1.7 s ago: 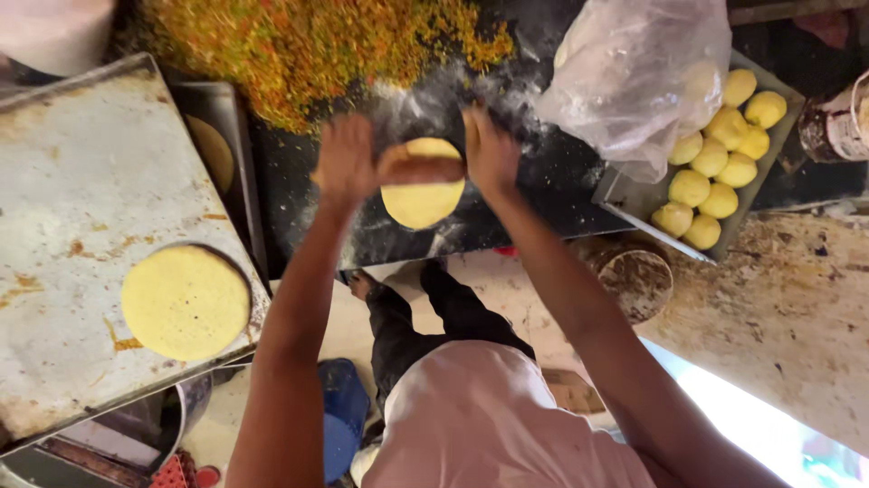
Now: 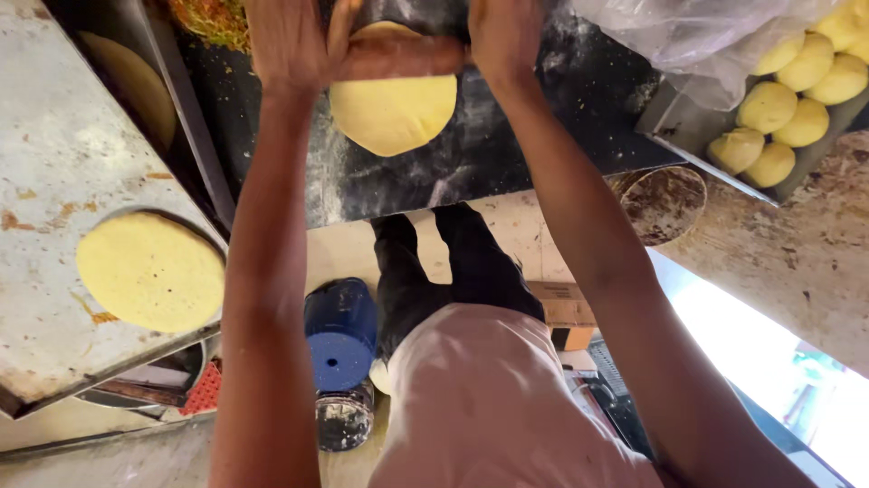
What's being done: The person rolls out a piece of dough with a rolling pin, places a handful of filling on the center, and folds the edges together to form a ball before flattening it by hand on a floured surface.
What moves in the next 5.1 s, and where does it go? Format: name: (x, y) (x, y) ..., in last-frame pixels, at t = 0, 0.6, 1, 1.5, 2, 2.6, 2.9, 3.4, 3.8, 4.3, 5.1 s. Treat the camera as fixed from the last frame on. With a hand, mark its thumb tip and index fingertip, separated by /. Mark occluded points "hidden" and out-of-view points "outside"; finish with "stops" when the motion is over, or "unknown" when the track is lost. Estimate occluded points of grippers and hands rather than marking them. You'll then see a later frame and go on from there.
wooden rolling pin: (396, 57) (395, 192) (407, 205) (406, 85) (380, 148) (286, 119) (360, 165) (407, 54) (405, 207) (418, 249) (378, 118)
piece of yellow dough: (392, 92) (376, 87) (386, 94) (401, 106) (384, 77) (374, 133) (411, 158) (405, 111) (392, 115) (371, 143) (372, 98)
left hand: (356, 40)/outside (376, 214)/(348, 177) (388, 228)/(355, 193) (370, 50)/(328, 21) (357, 169)/(329, 139) (307, 179)/(265, 179) (353, 205)/(314, 188) (365, 37)/outside (384, 232)/(353, 199) (393, 273)/(365, 240) (356, 133)/(306, 64)
right hand: (480, 3)/outside (402, 30)/(419, 4) (417, 61)/(425, 43) (458, 10)/(462, 6) (449, 129)/(455, 112) (401, 98)/(413, 88) (488, 116)/(492, 108) outside (426, 72)/(434, 45) (419, 114)/(435, 97) (443, 84)/(445, 77)

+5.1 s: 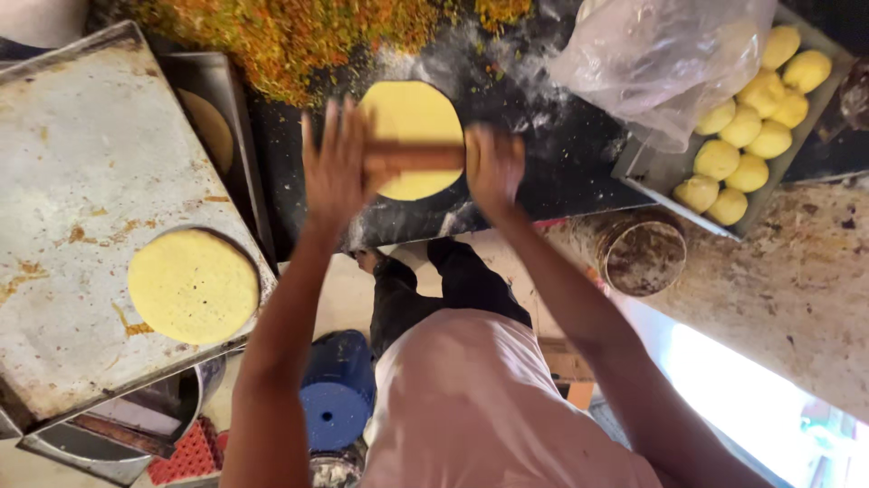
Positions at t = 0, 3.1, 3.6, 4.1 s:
wooden rolling pin: (411, 156) (288, 188) stops
piece of yellow dough: (410, 138) (414, 164) stops
left hand: (394, 164)/(360, 108) outside (374, 29)/outside (380, 138)/(379, 114)

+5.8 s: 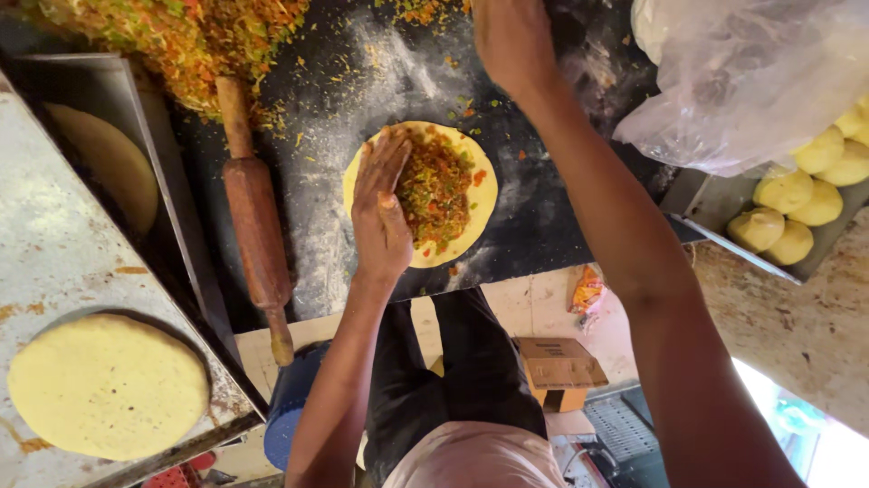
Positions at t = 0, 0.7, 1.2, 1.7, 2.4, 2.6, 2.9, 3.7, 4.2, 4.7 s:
handful of vegetable filling: (432, 188) (423, 204) (393, 244) (393, 244) (393, 244) (407, 237) (413, 215) (419, 241) (397, 229) (397, 229)
left hand: (390, 196)/(408, 145) (386, 180)/(409, 146) (366, 172)/(365, 109) outside (342, 223)/(306, 186) (385, 225)/(357, 178) (377, 228)/(353, 177) (386, 189)/(395, 155) outside (300, 202)/(277, 166)
right hand: (488, 23)/(487, 5) (442, 194)/(430, 158) (430, 128)/(418, 91) (430, 22)/outside (412, 88)/(398, 45) (458, 147)/(406, 128) (427, 47)/(410, 3) (436, 196)/(421, 161) outside (392, 55)/(371, 9)

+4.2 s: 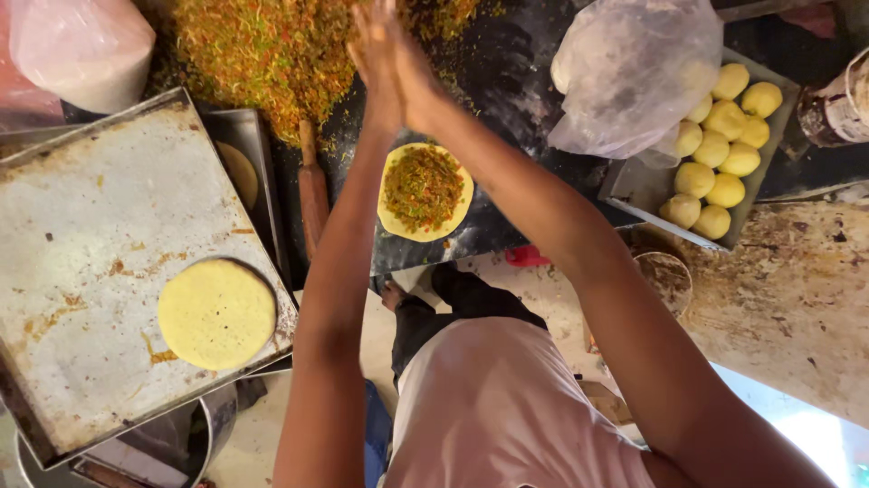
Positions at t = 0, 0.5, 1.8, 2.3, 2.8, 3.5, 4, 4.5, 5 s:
handful of vegetable filling: (422, 187) (422, 187) (419, 200) (420, 195) (425, 205) (422, 189) (422, 185) stops
left hand: (369, 31)/outside (353, 191)/(341, 171) (385, 212)/(372, 209) (380, 200)/(380, 195) (381, 201)/(382, 200) (427, 204)/(424, 187) (426, 206)/(421, 196) (419, 201)/(413, 193) (416, 198)/(408, 196)
right hand: (392, 12)/(394, 25) (416, 108)/(405, 86) (453, 181)/(459, 166) (464, 169)/(458, 162) (469, 186)/(462, 177) (439, 202)/(427, 185) (426, 188)/(411, 169) (428, 150)/(402, 152) (401, 168)/(396, 170)

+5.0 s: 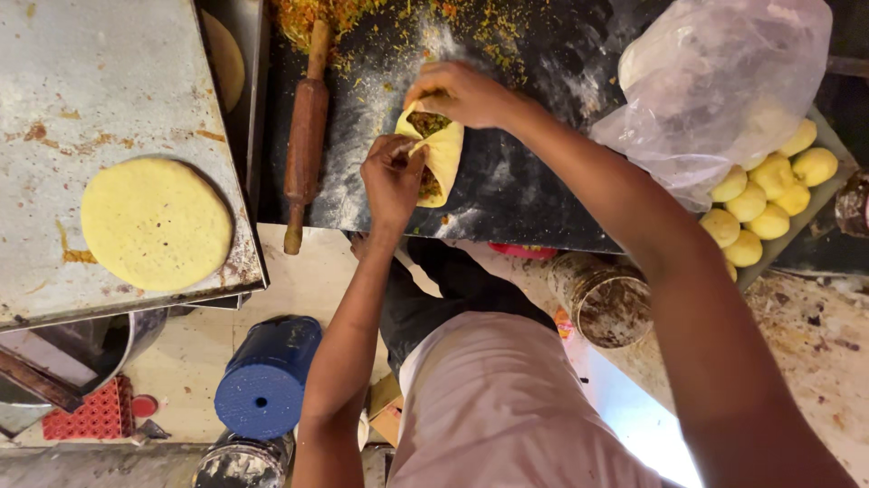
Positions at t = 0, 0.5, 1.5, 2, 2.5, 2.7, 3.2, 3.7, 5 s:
piece of yellow dough: (430, 150) (441, 150) (447, 151) (446, 154) (442, 156) (438, 152) (418, 163) (430, 175) (435, 181)
handful of vegetable filling: (428, 131) (444, 142) (439, 173) (437, 175) (439, 179) (437, 174) (424, 181) (443, 168) hidden
left hand: (424, 148)/(416, 143) (430, 147)/(430, 131) (433, 139)/(440, 122) (438, 138)/(435, 129) (439, 133)/(442, 126) (424, 129)/(430, 79) (398, 157)/(408, 110) (419, 191)/(416, 154) (430, 182)/(429, 141)
right hand: (417, 109)/(410, 109) (463, 107)/(442, 99) (468, 120)/(457, 110) (459, 135)/(448, 124) (444, 144)/(443, 125) (440, 142)/(441, 129) (417, 152)/(406, 140) (454, 166)/(459, 148) (453, 178)/(442, 164)

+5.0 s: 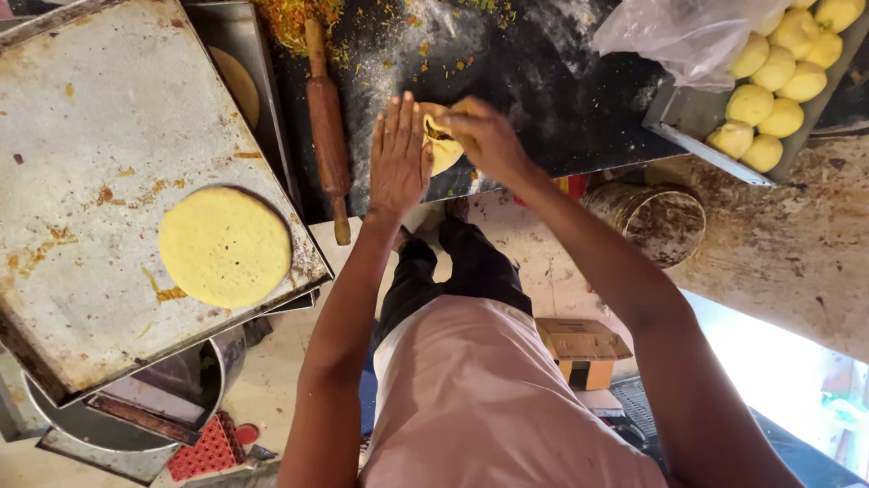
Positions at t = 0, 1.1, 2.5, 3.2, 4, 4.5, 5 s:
piece of yellow dough: (432, 140) (438, 132) (424, 131) (424, 131) (423, 135) (374, 141) (320, 199)
left hand: (428, 142)/(416, 102) (433, 138)/(438, 116) (409, 140)/(368, 103) (394, 134)/(339, 96) (391, 142)/(348, 95) (339, 141)/(365, 120) (284, 205)/(304, 176)
right hand: (449, 130)/(434, 119) (468, 137)/(469, 112) (419, 137)/(419, 121) (421, 122)/(427, 101) (422, 110)/(421, 95) (446, 131)/(428, 109) outside

